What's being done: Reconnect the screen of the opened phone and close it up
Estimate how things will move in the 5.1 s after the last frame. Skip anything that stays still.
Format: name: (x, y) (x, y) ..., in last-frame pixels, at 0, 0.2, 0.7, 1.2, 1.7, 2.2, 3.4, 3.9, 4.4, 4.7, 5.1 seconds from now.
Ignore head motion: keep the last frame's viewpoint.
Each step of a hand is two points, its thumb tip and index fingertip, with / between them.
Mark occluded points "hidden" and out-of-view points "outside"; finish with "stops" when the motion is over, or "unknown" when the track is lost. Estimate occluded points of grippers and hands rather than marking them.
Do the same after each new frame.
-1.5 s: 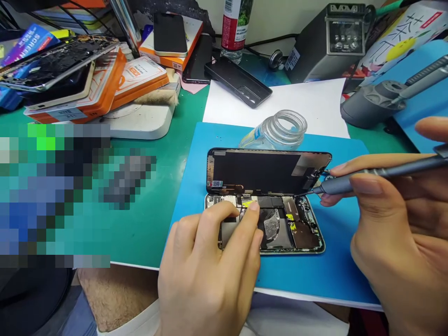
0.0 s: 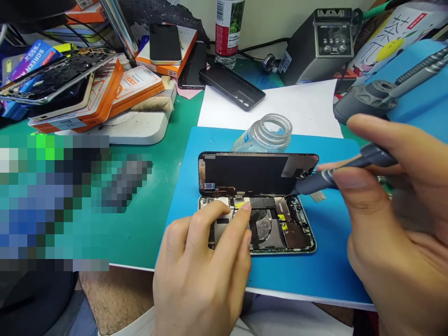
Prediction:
grey precision screwdriver: (339, 171) (344, 177) hidden (428, 197) (262, 48) (233, 81) (304, 203) (304, 204) (312, 203) (312, 204) (316, 203)
left hand: (239, 228)/(247, 206) (235, 228)/(247, 205) (230, 228)/(247, 205) (253, 230)/(257, 204) (245, 224)/(253, 201) (242, 221)/(252, 201) (236, 222)/(247, 205) (236, 222)/(247, 204) stops
right hand: (335, 172)/(364, 109) (346, 173)/(368, 115) unknown

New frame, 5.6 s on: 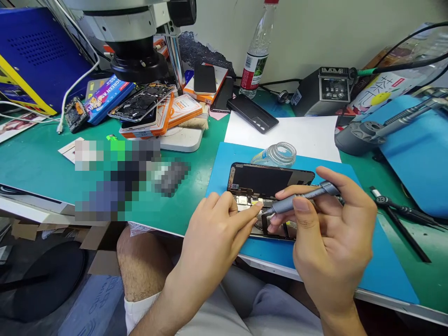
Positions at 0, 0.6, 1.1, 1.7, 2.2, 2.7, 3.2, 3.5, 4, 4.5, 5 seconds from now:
grey precision screwdriver: (301, 199) (303, 199) (287, 183) (280, 185) (272, 184) (273, 187) (308, 195) (292, 198) (296, 196) (301, 198) (299, 197)
right hand: (293, 198)/(320, 168) (294, 199)/(322, 166) (275, 185)/(300, 152) (268, 188)/(289, 156) (272, 191)/(280, 157) (277, 190)/(278, 161) (293, 196)/(344, 154) (276, 200)/(305, 163) (277, 200)/(309, 162) (276, 204)/(327, 163) (276, 203)/(323, 162)

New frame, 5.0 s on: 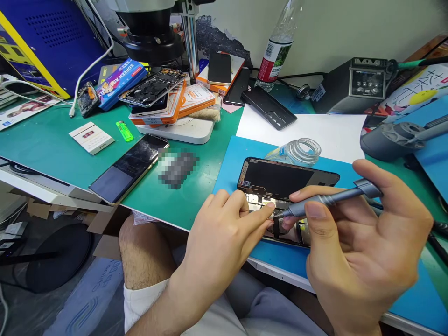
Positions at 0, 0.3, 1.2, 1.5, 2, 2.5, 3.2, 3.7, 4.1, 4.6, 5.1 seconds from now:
grey precision screwdriver: (328, 201) (327, 201) (325, 200) (330, 200) (319, 187) (321, 187) (301, 186) (314, 188) outside outside outside
left hand: (267, 218)/(275, 203) (267, 219)/(275, 204) (267, 220)/(273, 203) (265, 219)/(272, 203) (266, 216)/(272, 204) (266, 216)/(271, 204) (262, 217)/(270, 210) (233, 196)/(240, 215) (242, 148)/(243, 148) (247, 141)/(246, 146) (225, 174)/(223, 182)
right hand: (295, 206)/(366, 160) (293, 206)/(364, 160) (291, 206)/(364, 162) (298, 203)/(378, 160) (295, 189)/(343, 148) (297, 188)/(340, 150) (307, 184)/(314, 149) (297, 194)/(341, 151) (370, 219)/outside unknown

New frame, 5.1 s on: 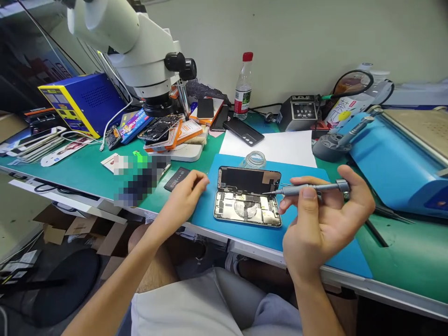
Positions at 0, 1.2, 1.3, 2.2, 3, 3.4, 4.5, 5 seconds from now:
grey precision screwdriver: (310, 189) (214, 189) (215, 186) (247, 175) (241, 178) (255, 179) (278, 187) (270, 189)
left hand: (207, 178)/(207, 184) (195, 186)/(201, 188) (195, 187)/(201, 189) (220, 196)/(222, 190) (219, 198)/(220, 191) (221, 197)/(223, 183) (219, 198)/(227, 199) (219, 198)/(227, 199)
right hand: (301, 186)/(337, 167) (212, 195)/(215, 172) (214, 192)/(218, 168) (240, 174)/(261, 150) (235, 176)/(253, 153) (255, 172)/(270, 152) (266, 198)/(282, 166) (270, 194)/(274, 168)

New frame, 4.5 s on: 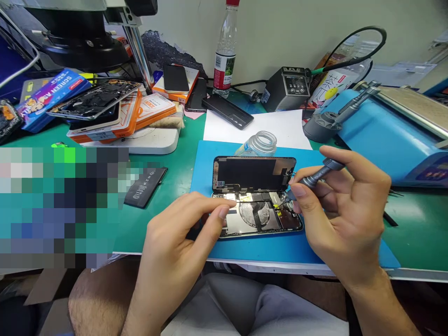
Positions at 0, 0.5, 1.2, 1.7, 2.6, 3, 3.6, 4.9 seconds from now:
grey precision screwdriver: (311, 180) (303, 185) (308, 186) (325, 178) outside (415, 197) (405, 196) (328, 177)
left hand: (223, 209)/(236, 209) (223, 209)/(236, 209) (163, 172)/(177, 191) (216, 146)/(217, 151) (321, 218)/(313, 223) (313, 215)/(318, 213) (314, 217)/(321, 212) (273, 213)/(261, 257)
right hand: (285, 195)/(323, 148) (293, 190)/(324, 152) (307, 186)/(333, 154) (309, 190)/(326, 154) (429, 196)/outside (388, 198)/outside (374, 195)/outside (309, 185)/(341, 145)

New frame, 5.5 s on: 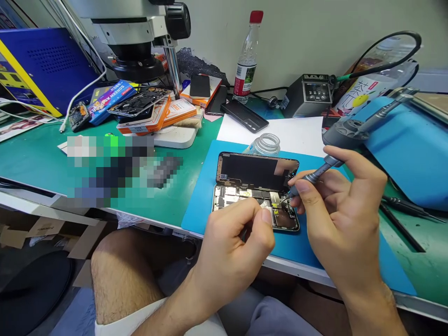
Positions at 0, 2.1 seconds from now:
grey precision screwdriver: (311, 177) (335, 194)
right hand: (296, 184)/(325, 147) (342, 192)/(367, 160)

